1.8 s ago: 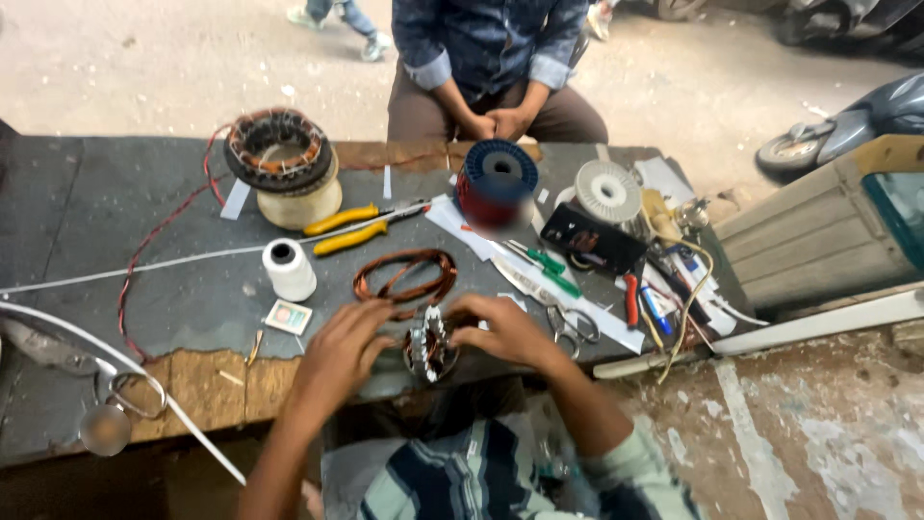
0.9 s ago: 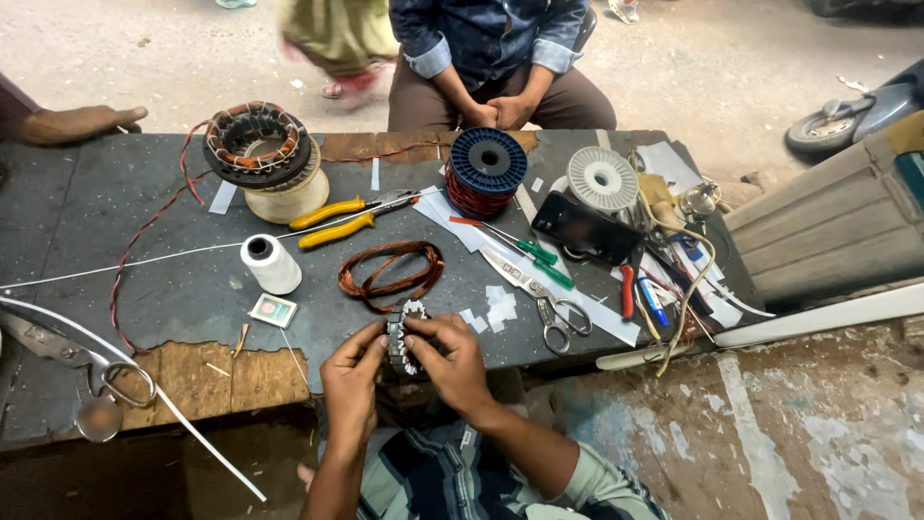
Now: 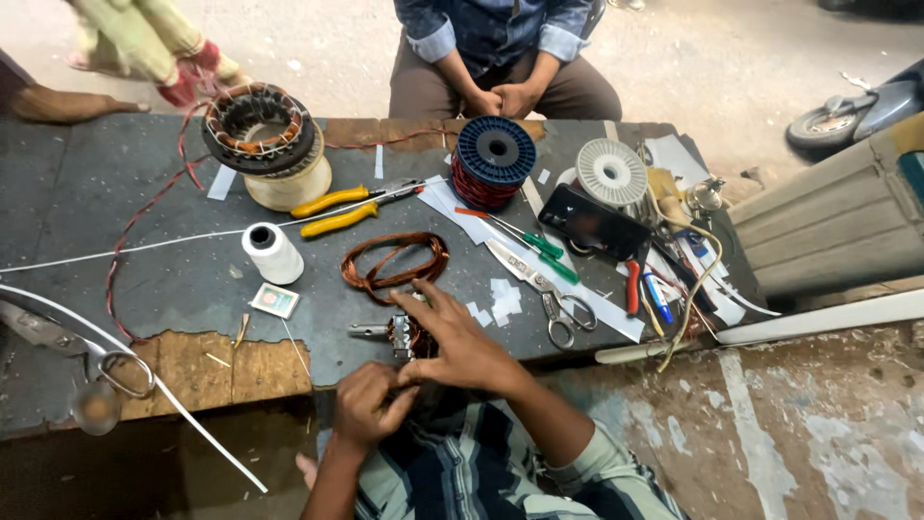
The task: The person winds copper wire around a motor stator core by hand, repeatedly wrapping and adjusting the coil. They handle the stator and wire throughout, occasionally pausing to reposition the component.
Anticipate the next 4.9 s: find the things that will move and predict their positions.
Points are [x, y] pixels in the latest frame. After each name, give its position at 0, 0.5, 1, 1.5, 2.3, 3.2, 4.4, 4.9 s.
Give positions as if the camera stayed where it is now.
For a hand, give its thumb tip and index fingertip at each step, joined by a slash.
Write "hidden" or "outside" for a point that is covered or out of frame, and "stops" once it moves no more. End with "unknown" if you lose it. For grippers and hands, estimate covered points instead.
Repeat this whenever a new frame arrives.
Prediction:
small motor stator with shaft: [406, 332] [412, 327] [415, 320] [418, 324] [406, 323] [413, 317] [436, 306] [436, 306]
copper wire coil: [399, 269] [399, 269] [399, 269] [399, 269] [399, 269] [410, 250] [399, 261] [386, 274]
left hand: [411, 390]/[398, 385] [423, 364]/[369, 336] [418, 363]/[364, 326] [433, 350]/[365, 320] [399, 382]/[336, 311] [392, 250]/[383, 246] [352, 285]/[352, 247] [345, 301]/[344, 256]
right hand: [403, 381]/[400, 289] [408, 363]/[409, 290] [421, 368]/[410, 326] [585, 279]/[596, 173] [400, 358]/[393, 295] [408, 352]/[412, 299] [406, 220]/[385, 211] [403, 206]/[391, 210]

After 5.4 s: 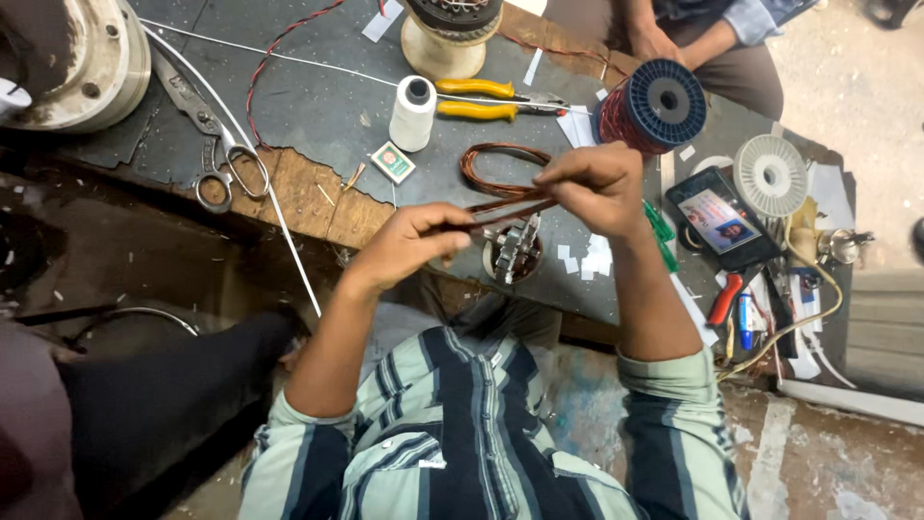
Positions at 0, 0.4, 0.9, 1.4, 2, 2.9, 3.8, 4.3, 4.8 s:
copper wire coil: [508, 211] [531, 166] [548, 195] [543, 205] [538, 227] [545, 225] [532, 231] [533, 234] [542, 243]
left hand: [474, 240]/[484, 223] [490, 232]/[496, 214] [488, 241]/[483, 200] [465, 231]/[459, 209] [482, 253]/[488, 241] [517, 231]/[525, 208] [497, 218]/[509, 210] [505, 222]/[505, 212] [503, 253]/[521, 208]
right hand: [556, 183]/[543, 177] [526, 248]/[523, 210] [527, 238]/[526, 224] [525, 241]/[520, 233] [533, 261]/[536, 254] [577, 256]/[585, 244] [552, 252]/[549, 230] [548, 237]/[550, 233] [548, 245]/[545, 229]

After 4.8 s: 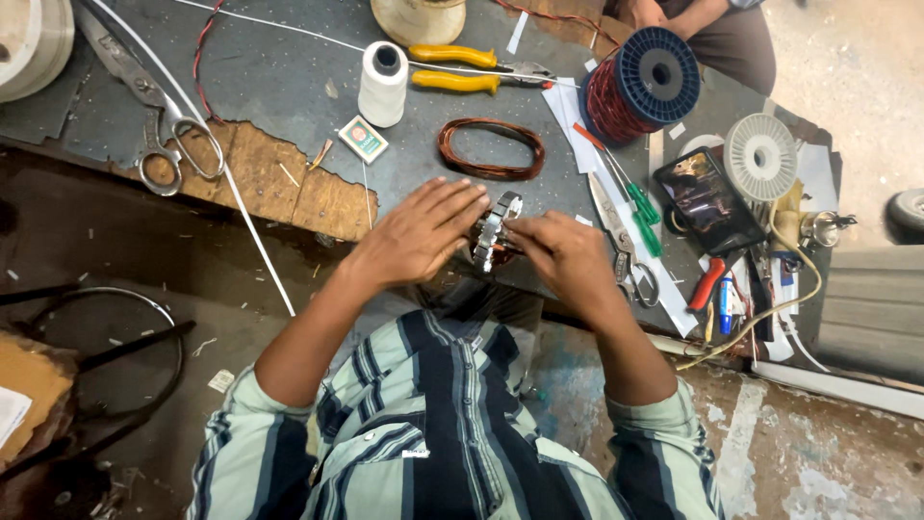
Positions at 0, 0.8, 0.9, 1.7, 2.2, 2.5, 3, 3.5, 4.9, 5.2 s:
small motor stator with shaft: [494, 231] [480, 225] [479, 228] [471, 233] [468, 236] [474, 235] [483, 234] [493, 232] [494, 220] [492, 220]
copper wire coil: [508, 234] [561, 254] [568, 251] hidden hidden hidden [535, 262] [520, 257] [520, 273] [501, 266]
left hand: [467, 244]/[487, 196] [534, 260]/[550, 225] [546, 256]/[547, 234] [533, 257]/[534, 212] [537, 253]/[533, 206] [534, 256]/[534, 213] [492, 245]/[513, 206] [431, 209]/[456, 175] [492, 282]/[504, 272] [472, 265]/[484, 254]
right hand: [514, 237]/[511, 220] [562, 260]/[561, 244] [592, 256]/[583, 236] [579, 264]/[576, 275] [636, 266]/[611, 244] [578, 271]/[567, 263] [556, 257]/[553, 247] [548, 262]/[543, 249] [500, 251]/[500, 238] [496, 249]/[498, 239]

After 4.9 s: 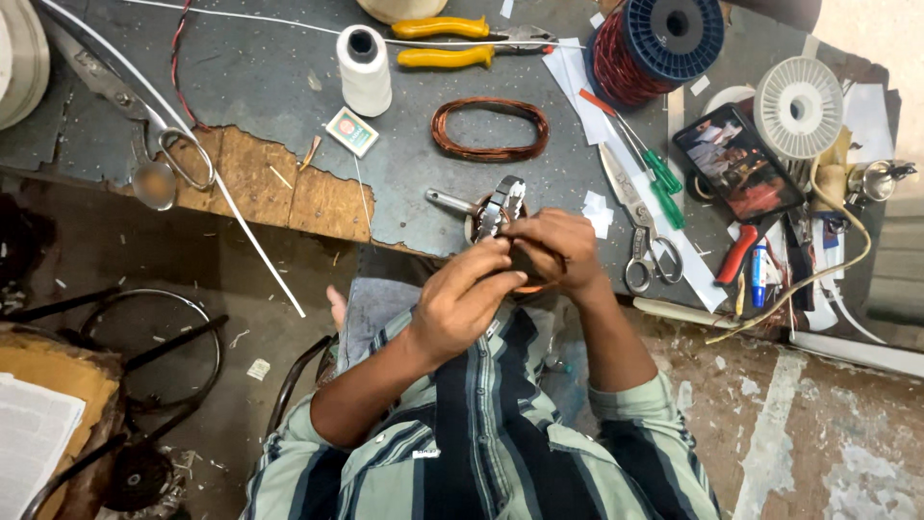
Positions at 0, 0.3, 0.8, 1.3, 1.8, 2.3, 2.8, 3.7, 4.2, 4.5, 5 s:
copper wire coil: [528, 267] [508, 260] [515, 258] [499, 260] [496, 255] [528, 225] [519, 222] [503, 211] [503, 214] [503, 220] [502, 224]
left hand: [498, 280]/[508, 270] [475, 263]/[486, 252] [485, 261]/[496, 248] [463, 250]/[474, 230] [447, 247]/[468, 227] [471, 206]/[491, 181] [474, 209]/[494, 190] [478, 202]/[479, 189] [478, 204]/[480, 193] [475, 203]/[479, 191] [480, 210]/[479, 199]
right hand: [508, 242]/[506, 229] [504, 239]/[505, 230] [513, 233]/[511, 224] [502, 242]/[505, 232] [505, 247]/[506, 235] [536, 240]/[532, 218] [531, 219]/[526, 209] [515, 212]/[519, 202] [515, 218]/[514, 210] [519, 218]/[519, 221] [511, 216]/[509, 215]

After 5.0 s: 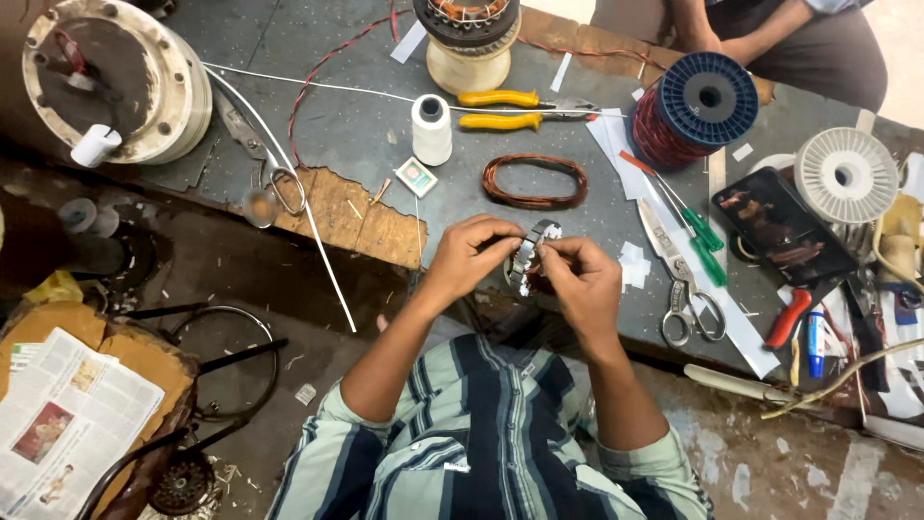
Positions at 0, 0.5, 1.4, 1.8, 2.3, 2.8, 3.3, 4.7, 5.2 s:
copper wire coil: [536, 257] [545, 257] [562, 277] [567, 277] [568, 278] [554, 277] [556, 280] [535, 281] [532, 277]
left hand: [516, 244]/[516, 233] [537, 273]/[493, 211] [565, 267]/[576, 248] [562, 265]/[570, 252] [563, 261]/[571, 251] [561, 265]/[573, 248] [562, 271]/[575, 252] [516, 280]/[518, 268] [498, 275]/[515, 263]
right hand: [545, 250]/[543, 249] [555, 259]/[555, 263] [581, 268]/[579, 268] [592, 279]/[591, 260] [601, 289]/[606, 283] [560, 277]/[553, 269] [576, 279]/[559, 276] [555, 279]/[550, 263] [547, 279]/[550, 262]

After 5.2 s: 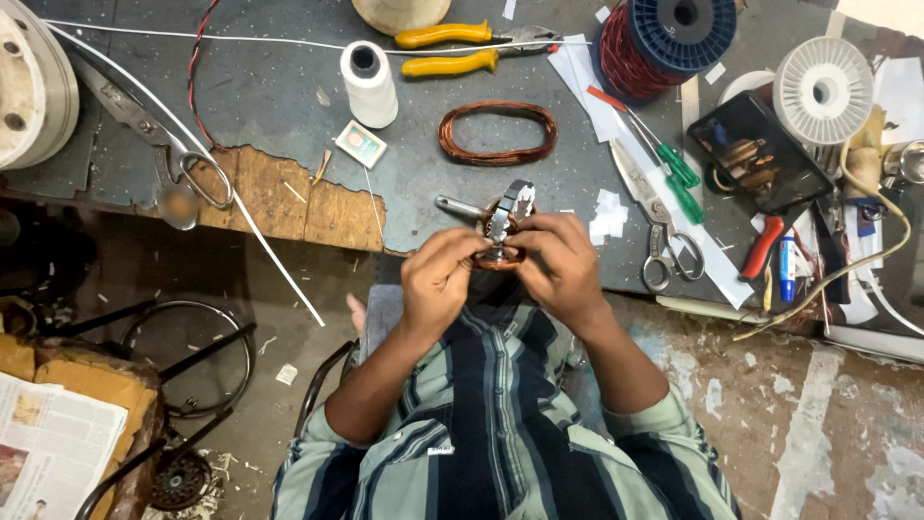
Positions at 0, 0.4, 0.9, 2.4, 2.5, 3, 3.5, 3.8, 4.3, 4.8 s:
copper wire coil: [498, 254] [495, 252] [504, 219] [507, 223] [512, 224] [501, 228] stops
left hand: [461, 255]/[478, 241] [467, 245]/[476, 233] [480, 224]/[490, 199] [477, 229]/[495, 193] [476, 234]/[494, 198] [478, 231]/[492, 202] [474, 229]/[485, 204] [464, 228]/[471, 206] stops
right hand: [515, 254]/[516, 237] [508, 262]/[513, 246] [518, 223]/[520, 210] [512, 233]/[516, 212] [512, 233]/[526, 214] [515, 231]/[524, 217] [508, 240]/[513, 218] [504, 241]/[510, 219] [501, 232]/[511, 217] [518, 234]/[506, 217]

